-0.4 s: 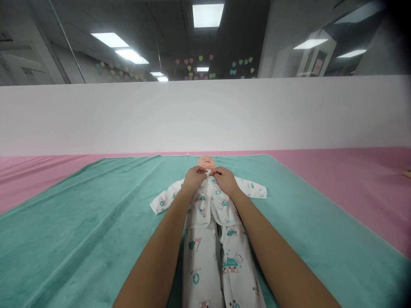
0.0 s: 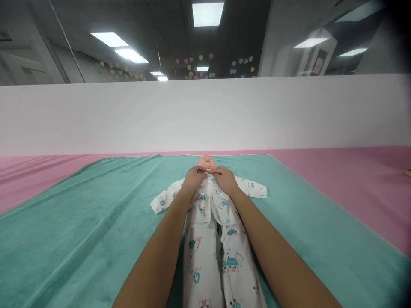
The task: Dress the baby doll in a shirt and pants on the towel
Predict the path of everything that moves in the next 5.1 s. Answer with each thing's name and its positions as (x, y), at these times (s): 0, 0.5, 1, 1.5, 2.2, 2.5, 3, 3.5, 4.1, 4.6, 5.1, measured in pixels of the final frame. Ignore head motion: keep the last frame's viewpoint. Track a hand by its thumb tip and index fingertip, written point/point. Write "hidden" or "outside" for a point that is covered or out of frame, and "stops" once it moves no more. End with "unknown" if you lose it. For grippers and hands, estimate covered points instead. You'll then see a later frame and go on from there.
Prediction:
left hand: (206, 175)/(207, 172) (207, 175)/(207, 172) (206, 175)/(207, 172) (205, 174)/(209, 172) (202, 174)/(206, 173) (201, 179)/(204, 178) (205, 194)/(209, 187) (205, 194)/(209, 187) (206, 194)/(210, 187) (206, 194)/(210, 187) (206, 187)/(208, 188)
right hand: (216, 174)/(207, 173) (215, 174)/(206, 173) (216, 173)/(208, 172) (218, 174)/(211, 175) (216, 174)/(209, 175) (210, 184)/(207, 177) (217, 199)/(212, 186) (218, 199)/(211, 189) unknown

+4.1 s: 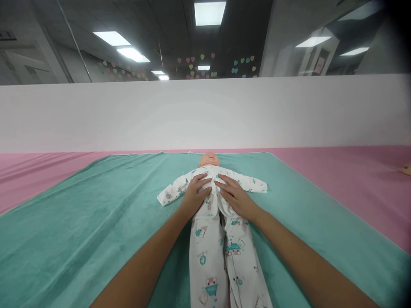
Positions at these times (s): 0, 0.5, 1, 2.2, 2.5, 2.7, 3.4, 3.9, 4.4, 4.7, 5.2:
left hand: (210, 187)/(213, 180) (210, 187)/(214, 180) (210, 180)/(212, 181) (209, 181)/(214, 179) (208, 184)/(211, 183) (210, 189)/(212, 188) (207, 202)/(212, 193) (207, 197)/(212, 194) stops

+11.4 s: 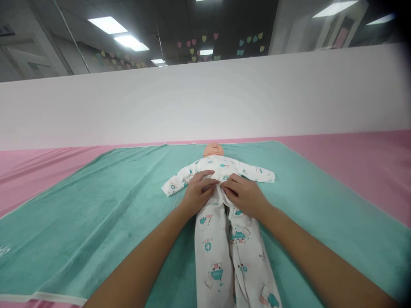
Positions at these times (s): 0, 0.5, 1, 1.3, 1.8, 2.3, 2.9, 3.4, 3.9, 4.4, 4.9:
right hand: (227, 188)/(222, 189) (227, 188)/(222, 190) (228, 188)/(221, 191) (227, 188)/(222, 191) (228, 187)/(222, 188) (228, 187)/(220, 189) (230, 187)/(221, 188) (229, 186)/(222, 186) (229, 186)/(223, 187) (229, 186)/(223, 187) (231, 178)/(228, 179)

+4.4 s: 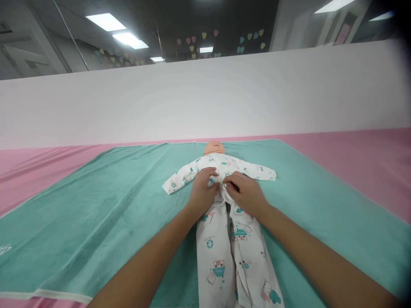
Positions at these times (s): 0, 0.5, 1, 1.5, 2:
left hand: (215, 184)/(220, 178) (213, 184)/(220, 183) (214, 185)/(222, 180) (221, 186)/(227, 184) (219, 185)/(226, 187)
right hand: (231, 184)/(225, 185) (232, 176)/(230, 176) (229, 176)/(230, 177) (228, 178)/(228, 178) (226, 181)/(225, 181)

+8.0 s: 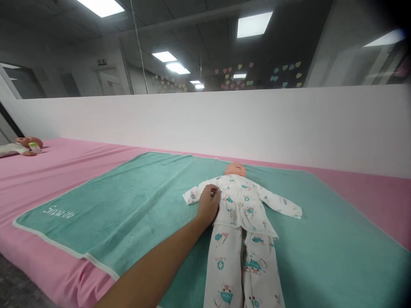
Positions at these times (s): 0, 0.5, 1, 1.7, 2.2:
left hand: (218, 192)/(219, 190) (214, 190)/(215, 188) (194, 185)/(193, 183) (189, 191)/(187, 190) (182, 188)/(180, 185)

